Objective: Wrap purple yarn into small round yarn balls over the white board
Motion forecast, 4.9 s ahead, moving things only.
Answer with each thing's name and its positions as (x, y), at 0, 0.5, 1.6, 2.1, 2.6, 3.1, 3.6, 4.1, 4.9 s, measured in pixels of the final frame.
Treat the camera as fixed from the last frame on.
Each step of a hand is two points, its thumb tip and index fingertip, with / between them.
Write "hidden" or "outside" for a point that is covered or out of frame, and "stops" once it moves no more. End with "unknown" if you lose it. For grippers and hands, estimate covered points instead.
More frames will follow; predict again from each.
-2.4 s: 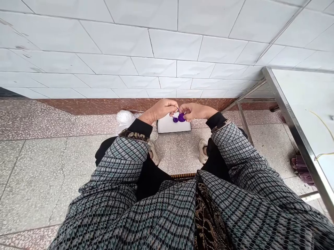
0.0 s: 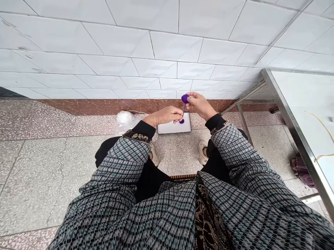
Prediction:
larger purple yarn ball: (185, 99) (181, 106) (181, 117) (185, 116) (204, 94) (195, 109) (183, 123) (187, 108) (187, 113)
left hand: (180, 118)/(178, 122) (174, 109)/(173, 113) (175, 112)/(175, 115) (181, 117)/(181, 121) (182, 117)/(181, 121) (179, 119)/(177, 123) (177, 118)/(176, 122) (183, 125)/(182, 128) (182, 120)/(181, 126)
right hand: (183, 98)/(186, 96) (179, 108)/(180, 102) (182, 119)/(181, 113) (184, 118)/(185, 112) (199, 91)/(199, 91) (188, 113)/(189, 107) (184, 126)/(183, 120) (185, 110)/(187, 105) (186, 116)/(187, 110)

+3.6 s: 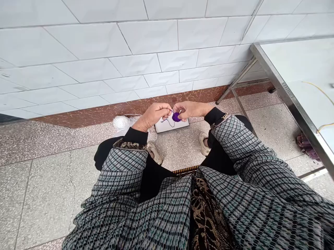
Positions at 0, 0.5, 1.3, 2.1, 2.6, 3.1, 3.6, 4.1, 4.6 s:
larger purple yarn ball: (176, 117) (178, 102) (179, 107) (179, 111) (178, 107) (179, 95) (182, 88) (178, 101) (175, 113)
left hand: (169, 113)/(168, 117) (176, 119)/(176, 123) (174, 114)/(174, 120) (173, 114)/(173, 119) (174, 115)/(173, 120) (176, 119)/(175, 124) (175, 118)/(174, 122) (171, 111)/(169, 116) (170, 111)/(170, 115)
right hand: (178, 120)/(175, 114) (177, 104)/(178, 98) (179, 110)/(179, 103) (177, 115)/(177, 108) (176, 109)/(179, 102) (175, 97)/(180, 93) (176, 90)/(182, 88) (173, 104)/(175, 98) (174, 116)/(173, 111)

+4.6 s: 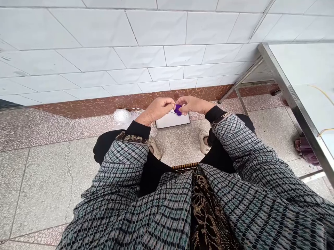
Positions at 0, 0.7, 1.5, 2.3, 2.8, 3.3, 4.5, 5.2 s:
larger purple yarn ball: (178, 109) (178, 112) (181, 100) (181, 119) (180, 114) (182, 116) (181, 91) (182, 94)
left hand: (173, 106)/(173, 111) (173, 107)/(173, 111) (172, 106)/(170, 111) (165, 102)/(165, 105) (173, 103)/(180, 95) (175, 113)/(169, 117) (176, 111)/(176, 114) (179, 115)/(179, 119)
right hand: (177, 112)/(176, 107) (177, 115)/(176, 107) (178, 102)/(179, 95) (182, 123)/(177, 117) (180, 116)/(176, 111) (181, 118)/(178, 115) (177, 95)/(182, 91) (179, 97)/(184, 91)

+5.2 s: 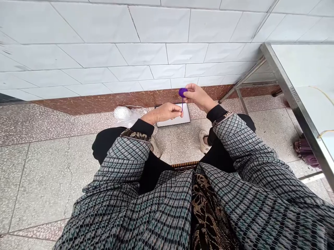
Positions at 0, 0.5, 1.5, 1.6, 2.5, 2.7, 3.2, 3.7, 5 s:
larger purple yarn ball: (183, 92) (190, 82) (179, 109) (178, 109) (185, 87) (180, 110) (182, 98) (183, 90) (182, 108)
left hand: (180, 114)/(180, 117) (178, 114)/(178, 118) (174, 105)/(176, 109) (172, 102)/(173, 106) (176, 110)/(177, 113) (176, 108)/(177, 111) (180, 117)/(179, 120) (176, 112)/(177, 115) (179, 113)/(179, 117)
right hand: (180, 95)/(185, 90) (181, 85)/(187, 83) (177, 112)/(178, 105) (177, 111)/(177, 104) (177, 91)/(183, 87) (178, 112)/(179, 105) (179, 100)/(182, 95) (178, 94)/(182, 89) (178, 109)/(180, 103)

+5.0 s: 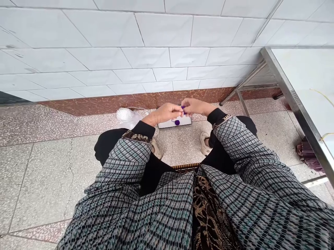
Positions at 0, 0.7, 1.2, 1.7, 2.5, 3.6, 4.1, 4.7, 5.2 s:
larger purple yarn ball: (184, 110) (182, 109) (182, 105) (179, 99) (177, 99) (184, 101) (185, 95) (182, 107) (181, 107)
left hand: (180, 115)/(180, 118) (174, 107)/(175, 111) (178, 112)/(179, 116) (173, 101)/(177, 101) (176, 102)/(179, 97) (181, 113)/(182, 117) (180, 112)/(181, 116) (179, 114)/(179, 118) (178, 117)/(179, 121)
right hand: (180, 111)/(181, 105) (180, 111)/(180, 105) (180, 109)/(180, 103) (176, 101)/(179, 97) (175, 100)/(178, 97) (182, 105)/(184, 101) (181, 100)/(185, 96) (181, 110)/(182, 104) (181, 111)/(181, 105)

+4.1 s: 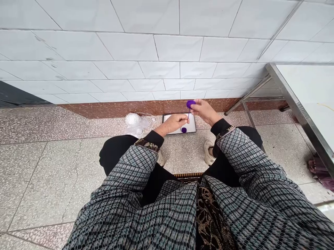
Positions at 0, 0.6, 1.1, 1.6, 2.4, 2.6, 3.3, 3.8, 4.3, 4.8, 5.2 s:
larger purple yarn ball: (191, 104) (188, 115) (187, 115) (188, 111) (187, 118) (184, 117) (185, 111) (184, 122) (185, 126) (187, 114) (191, 102)
left hand: (186, 120)/(186, 124) (185, 122)/(184, 126) (184, 125)/(185, 129) (184, 127)/(184, 131) (181, 120)/(182, 123) (177, 114)/(178, 117) (179, 116)/(180, 119) (178, 115)/(179, 118) (181, 118)/(181, 121) (185, 125)/(184, 128) (183, 121)/(183, 125)
right hand: (188, 109)/(191, 105) (187, 118)/(188, 113) (187, 119)/(187, 113) (187, 115)/(189, 110) (186, 120)/(187, 115) (185, 120)/(183, 114) (185, 116)/(183, 109) (186, 125)/(182, 118) (187, 126)/(184, 120) (185, 119)/(187, 113) (187, 103)/(190, 100)

